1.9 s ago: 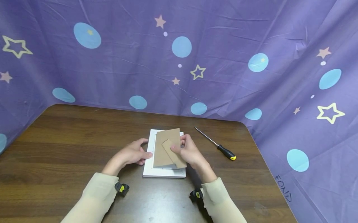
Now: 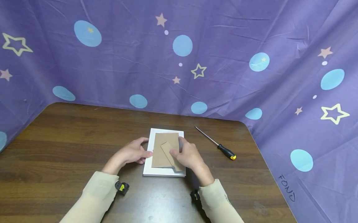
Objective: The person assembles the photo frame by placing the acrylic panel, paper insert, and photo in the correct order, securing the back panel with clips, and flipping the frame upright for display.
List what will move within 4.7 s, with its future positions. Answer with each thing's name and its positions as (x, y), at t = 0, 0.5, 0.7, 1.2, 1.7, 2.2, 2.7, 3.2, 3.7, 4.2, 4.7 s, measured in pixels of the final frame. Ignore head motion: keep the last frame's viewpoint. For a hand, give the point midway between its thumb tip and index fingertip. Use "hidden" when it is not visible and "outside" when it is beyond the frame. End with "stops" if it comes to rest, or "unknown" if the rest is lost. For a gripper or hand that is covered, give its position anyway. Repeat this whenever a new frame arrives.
black and yellow screwdriver: (216, 144) (216, 144) (216, 144) (216, 144) (216, 144) (216, 144) (216, 144) (216, 144) (216, 144) (216, 143) (207, 132)
right hand: (171, 143) (171, 144) (170, 145) (169, 145) (169, 146) (169, 146) (169, 147) (178, 141) (212, 140) (212, 144) (203, 134)

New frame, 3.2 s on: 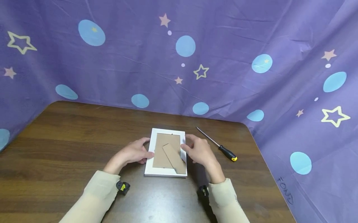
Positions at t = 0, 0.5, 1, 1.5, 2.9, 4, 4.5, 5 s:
black and yellow screwdriver: (218, 146) (217, 144) (217, 144) (208, 133) (197, 128) stops
right hand: (180, 141) (213, 141) (213, 145) (204, 134) (196, 131) (192, 129) stops

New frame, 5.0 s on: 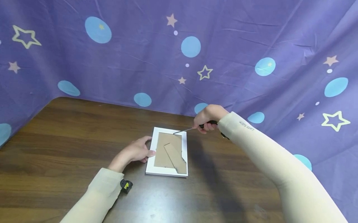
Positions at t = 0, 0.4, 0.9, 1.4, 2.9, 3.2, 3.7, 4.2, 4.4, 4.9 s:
black and yellow screwdriver: (198, 127) (198, 132) (198, 135) (199, 129) (198, 133) (198, 134) (197, 140) (195, 146) (195, 147) (193, 152)
right hand: (195, 131) (194, 135) (196, 138) (197, 130) (197, 135) (195, 137) (194, 143) (191, 146) (191, 148) (189, 154)

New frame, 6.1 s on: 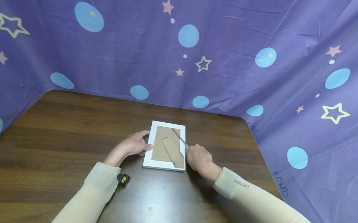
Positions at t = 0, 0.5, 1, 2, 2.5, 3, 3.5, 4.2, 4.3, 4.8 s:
black and yellow screwdriver: (190, 149) (192, 144) (192, 136) (171, 130) (161, 128) (160, 125) (157, 119) (172, 132) (172, 132) (167, 132)
right hand: (186, 153) (190, 148) (190, 138) (168, 128) (155, 122) (151, 121) (155, 124) (168, 130) (168, 130) (164, 126)

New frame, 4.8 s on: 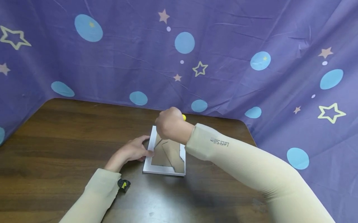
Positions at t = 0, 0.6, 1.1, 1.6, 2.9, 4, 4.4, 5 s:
black and yellow screwdriver: (166, 136) (168, 136) (175, 138) (179, 140) (179, 140) (182, 151) (183, 150) (182, 148)
right hand: (163, 130) (165, 131) (171, 137) (175, 141) (177, 142) (181, 154) (181, 151) (181, 150)

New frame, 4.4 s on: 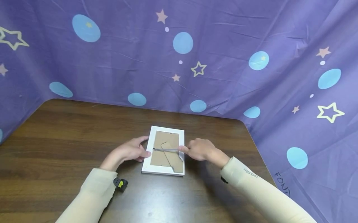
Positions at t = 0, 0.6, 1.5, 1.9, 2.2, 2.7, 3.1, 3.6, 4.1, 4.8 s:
black and yellow screwdriver: (182, 151) (182, 149) (181, 153) (189, 149) (191, 151) (187, 153) (186, 153) (179, 152) (177, 150) (183, 151)
right hand: (180, 152) (180, 151) (179, 154) (188, 151) (192, 152) (188, 154) (186, 155) (178, 152) (176, 148) (184, 151)

